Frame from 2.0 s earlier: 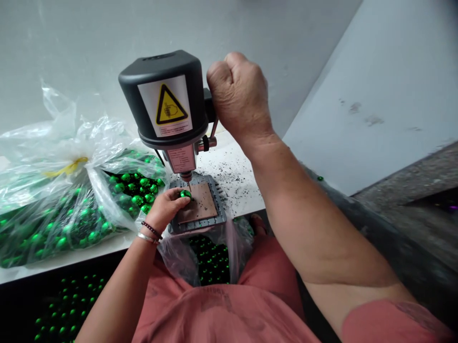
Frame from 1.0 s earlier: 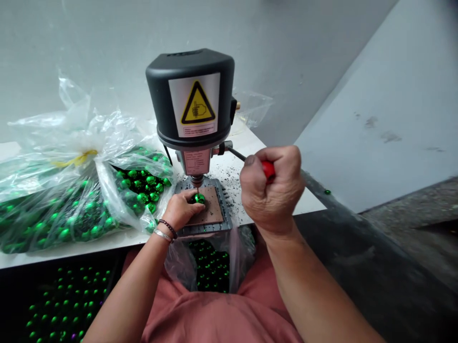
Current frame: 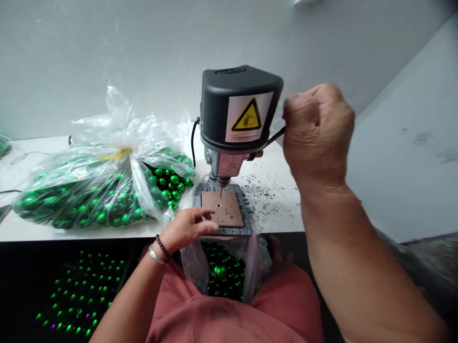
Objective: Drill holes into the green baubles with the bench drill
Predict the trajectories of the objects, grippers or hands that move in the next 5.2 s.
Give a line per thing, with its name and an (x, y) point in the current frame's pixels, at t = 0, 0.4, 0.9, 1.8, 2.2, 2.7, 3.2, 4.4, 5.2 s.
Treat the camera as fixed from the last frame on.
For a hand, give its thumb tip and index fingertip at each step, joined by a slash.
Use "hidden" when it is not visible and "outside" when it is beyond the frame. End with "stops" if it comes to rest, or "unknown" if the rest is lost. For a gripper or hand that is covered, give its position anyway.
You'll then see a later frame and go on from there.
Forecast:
drill feed lever with red knob: (281, 132) (280, 134) (282, 135) (286, 139) (291, 143) (290, 142) (287, 147) (270, 177) (282, 142)
shiny green bauble: hidden hidden hidden (211, 197) (218, 200) (220, 201) (222, 203) (220, 203) (220, 285)
left hand: (215, 221)/(215, 210) (177, 204)/(175, 189) (179, 198)/(176, 187) (214, 201)/(209, 192) (220, 205)/(217, 194) (220, 208)/(219, 194) (225, 207)/(223, 201) (223, 209)/(223, 203) (212, 207)/(213, 208)
right hand: (298, 95)/(291, 116) (298, 93)/(299, 115) (300, 93)/(300, 117) (301, 96)/(305, 120) (308, 99)/(309, 123) (305, 101)/(308, 124) (308, 113)/(306, 134) (274, 190)/(276, 189) (302, 108)/(300, 130)

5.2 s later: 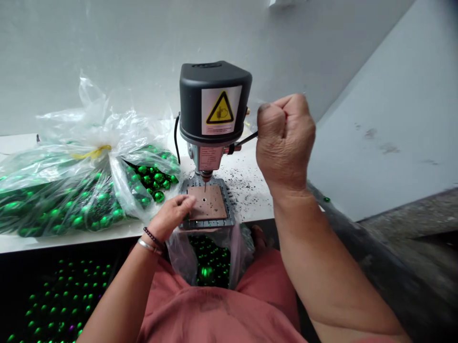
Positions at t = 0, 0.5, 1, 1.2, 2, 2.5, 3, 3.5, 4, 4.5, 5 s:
drill feed lever with red knob: (254, 135) (256, 136) (257, 137) (258, 138) (255, 157) (252, 166) (256, 148) (256, 140) (256, 143) stops
shiny green bauble: hidden (192, 198) (202, 196) (205, 197) (206, 196) (206, 196) (205, 197) hidden hidden hidden hidden
shiny green bauble: hidden hidden hidden hidden hidden hidden hidden hidden hidden (161, 200) (172, 190)
shiny green bauble: (159, 219) (159, 219) (159, 219) (159, 219) (159, 219) (159, 219) (159, 219) hidden hidden hidden (170, 215)
left hand: (197, 201)/(199, 203) (196, 196)/(196, 193) (208, 202)/(203, 190) (208, 203)/(205, 189) (208, 201)/(206, 189) (208, 201)/(207, 190) (208, 200)/(206, 191) (168, 193)/(168, 186) (166, 210)/(166, 198) (166, 203)/(159, 192) (167, 184)/(175, 187)
right hand: (269, 104)/(269, 124) (268, 103)/(270, 122) (268, 106)/(271, 124) (270, 106)/(271, 125) (261, 158)/(263, 161) (255, 172)/(259, 171) (266, 142)/(263, 149) (269, 115)/(266, 129) (272, 120)/(266, 132) (271, 126)/(267, 136) (271, 128)/(267, 137)

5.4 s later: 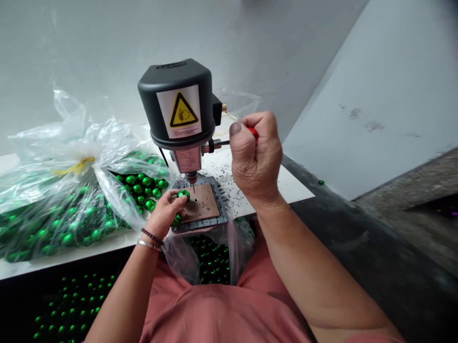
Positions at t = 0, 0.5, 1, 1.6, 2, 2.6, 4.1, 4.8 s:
drill feed lever with red knob: (228, 142) (226, 131) (223, 126) (226, 128) (231, 155) (225, 168) (224, 126) (222, 125)
shiny green bauble: (184, 196) (188, 198) (191, 195) (197, 197) (196, 197) (195, 198) hidden hidden
shiny green bauble: (177, 219) hidden hidden hidden hidden hidden (183, 199) (192, 196)
left hand: (188, 196)/(184, 194) (191, 199)/(188, 193) (194, 197)/(192, 190) (200, 199)/(199, 195) (200, 200)/(201, 194) (200, 201)/(199, 199) (188, 197)/(186, 194) (195, 199)/(193, 191)
right hand: (238, 125)/(237, 135) (229, 86)/(241, 110) (224, 66)/(233, 91) (229, 77)/(239, 101) (235, 162)/(238, 165) (231, 180)/(232, 178) (226, 79)/(236, 102) (220, 69)/(234, 91)

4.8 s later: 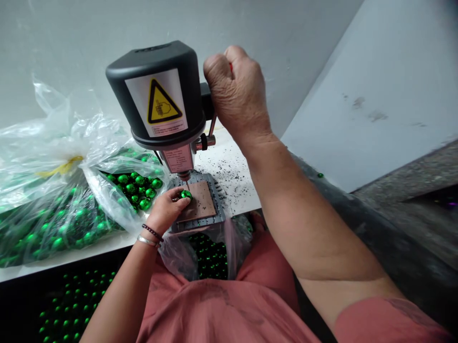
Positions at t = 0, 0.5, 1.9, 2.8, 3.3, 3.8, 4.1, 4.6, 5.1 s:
drill feed lever with red knob: (214, 119) (214, 119) (215, 122) (224, 155) (223, 166) (215, 115) stops
shiny green bauble: (186, 195) (191, 194) (190, 194) (192, 197) (192, 196) (193, 220) hidden hidden hidden
shiny green bauble: hidden hidden hidden hidden hidden hidden hidden (148, 191) (171, 202)
shiny green bauble: hidden hidden hidden hidden hidden hidden hidden (151, 209) (164, 217)
left hand: (189, 199)/(188, 190) (195, 199)/(191, 188) (194, 199)/(192, 188) (195, 202)/(193, 189) (194, 202)/(193, 189) (196, 227)/(195, 208) (153, 195)/(152, 186) (153, 194)/(150, 185) (170, 201)/(171, 200)
right hand: (209, 52)/(225, 79) (210, 49)/(226, 79) (210, 49)/(228, 79) (231, 156)/(232, 163) (226, 180)/(227, 177) (214, 61)/(218, 90) (215, 65)/(216, 94) (214, 66)/(218, 90) (214, 60)/(225, 89)

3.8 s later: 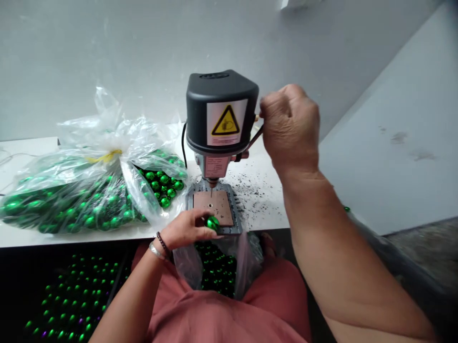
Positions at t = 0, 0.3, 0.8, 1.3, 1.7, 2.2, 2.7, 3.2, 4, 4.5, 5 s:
drill feed lever with red knob: (259, 131) (259, 130) (259, 130) (260, 132) (255, 134) (257, 135) (261, 135) (265, 167) (254, 175) (266, 144) (266, 143)
shiny green bauble: hidden hidden (172, 189) (194, 203) (202, 199) (208, 200) (211, 200) (211, 201) (211, 202) (214, 232) hidden
shiny green bauble: hidden hidden (173, 206) (185, 216) (191, 215) hidden hidden hidden hidden hidden (195, 214)
left hand: (216, 231)/(214, 213) (176, 193)/(176, 185) (177, 192)/(174, 183) (194, 201)/(194, 201) (207, 200)/(204, 197) (212, 204)/(207, 194) (216, 206)/(213, 197) (215, 206)/(214, 196) (215, 206)/(213, 199) (219, 239)/(216, 227) (205, 216)/(199, 206)
right hand: (270, 87)/(268, 111) (270, 91)/(264, 113) (269, 91)/(267, 111) (272, 88)/(276, 112) (266, 81)/(276, 104) (268, 77)/(280, 102) (275, 85)/(281, 108) (273, 171)/(272, 173) (260, 192)/(260, 190) (286, 105)/(281, 129) (283, 109)/(280, 131)

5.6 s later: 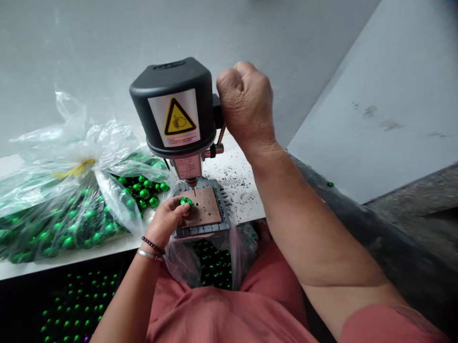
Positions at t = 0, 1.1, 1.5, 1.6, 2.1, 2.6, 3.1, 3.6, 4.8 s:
drill feed lever with red knob: (223, 128) (234, 155) (232, 166) (230, 166) (222, 127) (223, 125) (222, 125) (222, 126) (224, 129)
shiny green bauble: (186, 203) (198, 201) (198, 200) (198, 201) (194, 207) hidden hidden hidden hidden
shiny green bauble: hidden hidden hidden hidden hidden hidden hidden (168, 205) (195, 201)
left hand: (192, 204)/(189, 200) (202, 206)/(200, 195) (201, 206)/(202, 197) (201, 207)/(202, 198) (201, 217)/(198, 204) (155, 195)/(148, 184) (165, 198)/(162, 187) (165, 201)/(170, 204) (200, 206)/(195, 194)
right hand: (224, 69)/(237, 91) (241, 148)/(241, 157) (234, 173)/(238, 176) (233, 181)/(235, 181) (223, 82)/(234, 103) (221, 75)/(231, 101) (226, 74)/(232, 99) (224, 76)/(231, 99) (223, 67)/(238, 91)

